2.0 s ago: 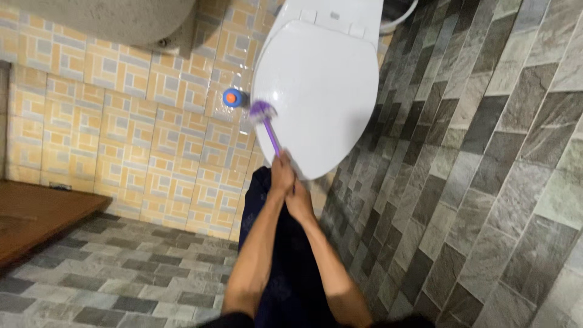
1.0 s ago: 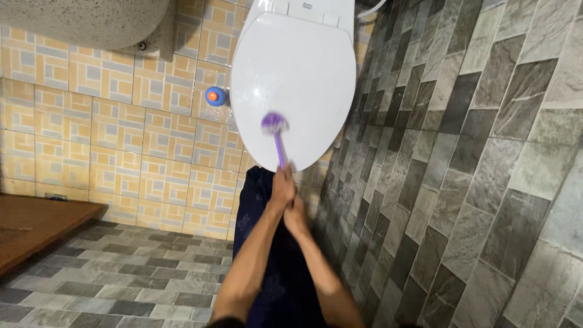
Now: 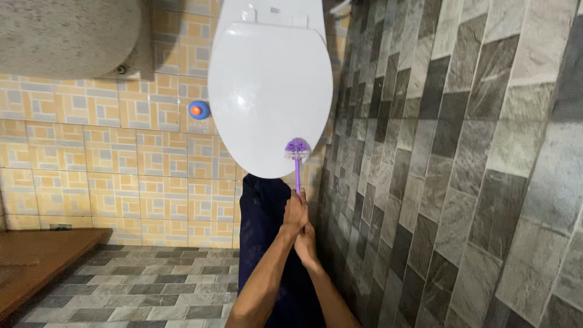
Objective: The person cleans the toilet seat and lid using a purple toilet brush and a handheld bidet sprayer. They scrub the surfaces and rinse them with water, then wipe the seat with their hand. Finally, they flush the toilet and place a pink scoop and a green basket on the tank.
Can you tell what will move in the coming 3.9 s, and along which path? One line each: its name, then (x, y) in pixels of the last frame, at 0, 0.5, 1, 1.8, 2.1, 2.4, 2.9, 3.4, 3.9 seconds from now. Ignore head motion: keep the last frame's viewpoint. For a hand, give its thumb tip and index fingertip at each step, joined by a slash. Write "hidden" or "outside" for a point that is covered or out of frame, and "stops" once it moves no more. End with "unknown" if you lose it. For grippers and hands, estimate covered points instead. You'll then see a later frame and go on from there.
purple toilet brush: (298, 179) (311, 161) (314, 167) (280, 177) (290, 196) (265, 156) (268, 180) (259, 178) (241, 158)
left hand: (301, 190)/(297, 194) (314, 173)/(308, 177) (320, 182)/(317, 180) (288, 184)/(295, 193) (297, 201)/(303, 208) (274, 164)/(281, 172) (277, 182)/(284, 190) (267, 181)/(276, 189) (248, 158)/(254, 168)
right hand: (294, 218)/(296, 208) (307, 200)/(309, 192) (317, 211)/(314, 206) (295, 214)/(295, 204) (303, 232)/(304, 217) (282, 196)/(283, 186) (285, 214)/(286, 198) (274, 215)/(274, 197) (256, 196)/(257, 183)

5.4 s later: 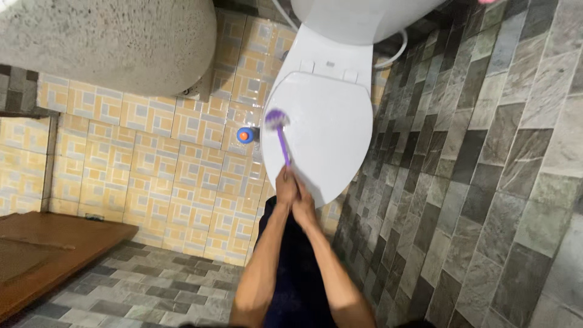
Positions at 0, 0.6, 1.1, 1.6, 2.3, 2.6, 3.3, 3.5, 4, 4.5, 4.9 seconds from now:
purple toilet brush: (285, 150) (285, 146) (300, 118) (312, 114) (354, 166) (370, 153) (345, 208) (342, 221) (333, 221) (320, 186) (316, 127)
left hand: (289, 167)/(291, 162) (290, 164)/(293, 160) (303, 138)/(306, 135) (313, 132)/(316, 132) (353, 180)/(354, 179) (371, 172)/(366, 169) (350, 229)/(344, 223) (344, 238)/(341, 238) (338, 237)/(338, 241) (326, 201)/(327, 205) (324, 146)/(325, 151)
right hand: (293, 189)/(295, 173) (293, 183)/(296, 166) (306, 161)/(309, 145) (316, 155)/(319, 142) (347, 206)/(345, 196) (359, 199)/(352, 196) (345, 246)/(338, 236) (349, 260)/(344, 244) (338, 260)/(341, 244) (326, 225)/(327, 212) (328, 169)/(328, 157)

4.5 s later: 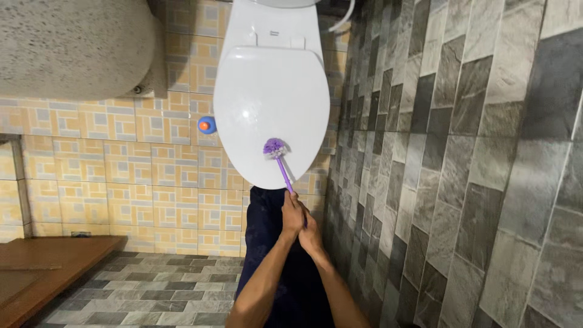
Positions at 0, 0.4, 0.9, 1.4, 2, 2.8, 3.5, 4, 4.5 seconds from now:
purple toilet brush: (286, 178) (273, 119) (276, 85) (268, 72) (266, 73) (262, 72) stops
left hand: (293, 191)/(297, 195) (284, 137)/(287, 142) (290, 100)/(296, 102) (290, 86)/(289, 84) (286, 91)/(291, 85) (285, 93)/(289, 85) (289, 91)/(291, 82) (288, 97)/(289, 92) (286, 82)/(280, 81)
right hand: (295, 215)/(297, 202) (289, 159)/(289, 148) (295, 110)/(292, 100) (288, 77)/(281, 70) (288, 84)/(279, 76) (282, 86)/(274, 75) (284, 82)/(275, 73) (285, 87)/(276, 77) (289, 80)/(292, 83)

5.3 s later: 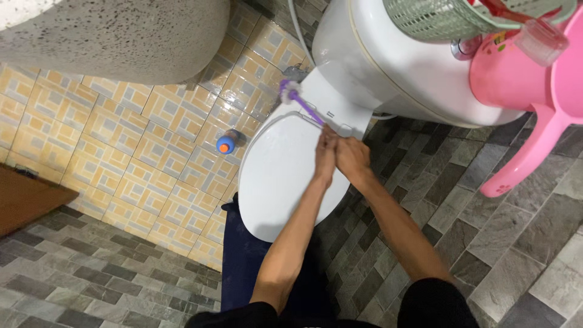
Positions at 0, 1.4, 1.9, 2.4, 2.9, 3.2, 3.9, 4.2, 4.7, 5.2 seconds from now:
purple toilet brush: (312, 111) (351, 133) (356, 140) (348, 127) (348, 128) (343, 123) (358, 139) (366, 145) (373, 150) (362, 144)
left hand: (335, 137)/(330, 128) (369, 158)/(363, 150) (373, 168)/(376, 161) (368, 154)/(370, 152) (364, 161)/(367, 156) (359, 157)/(360, 150) (372, 165)/(358, 156) (380, 172)/(363, 154) (379, 178)/(366, 160) (377, 164)/(360, 149)
right hand: (339, 143)/(340, 151) (369, 169)/(364, 162) (374, 173)/(372, 167) (366, 169)/(365, 164) (364, 171)/(364, 169) (361, 163)/(359, 161) (366, 180)/(371, 173) (368, 190)/(376, 179) (367, 191)/(370, 186) (375, 181)/(375, 171)

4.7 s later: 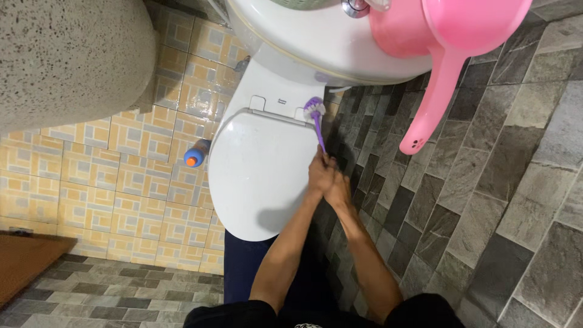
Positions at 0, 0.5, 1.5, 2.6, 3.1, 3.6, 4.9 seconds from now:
purple toilet brush: (320, 135) (307, 133) (333, 148) (339, 150) (338, 136) (303, 131) (270, 127)
left hand: (332, 161)/(318, 146) (328, 148)/(309, 137) (346, 175)/(331, 156) (348, 177)/(338, 159) (351, 162)/(341, 148) (323, 147)/(305, 139) (294, 145)/(269, 134)
right hand: (324, 176)/(327, 170) (326, 164)/(325, 156) (336, 184)/(340, 176) (338, 194)/(342, 188) (346, 179)/(347, 169) (328, 165)/(326, 162) (284, 161)/(286, 154)

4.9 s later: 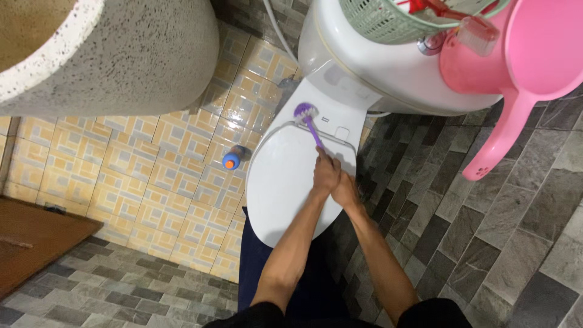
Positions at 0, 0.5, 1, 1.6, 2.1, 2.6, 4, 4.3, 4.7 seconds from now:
purple toilet brush: (317, 138) (326, 135) (316, 137) (310, 130) (313, 135) (319, 141) (320, 137) (281, 155) (273, 163)
left hand: (337, 158)/(313, 145) (346, 159)/(325, 146) (333, 160)/(313, 146) (326, 152)/(307, 138) (328, 157)/(309, 142) (334, 167)/(316, 148) (331, 152)/(316, 142) (290, 170)/(286, 163) (277, 170)/(276, 160)
right hand: (327, 173)/(329, 167) (337, 172)/(340, 164) (324, 172)/(325, 166) (317, 166)/(318, 162) (317, 171)/(319, 166) (325, 180)/(326, 172) (326, 170)/(327, 162) (291, 185)/(292, 171) (285, 180)/(278, 173)

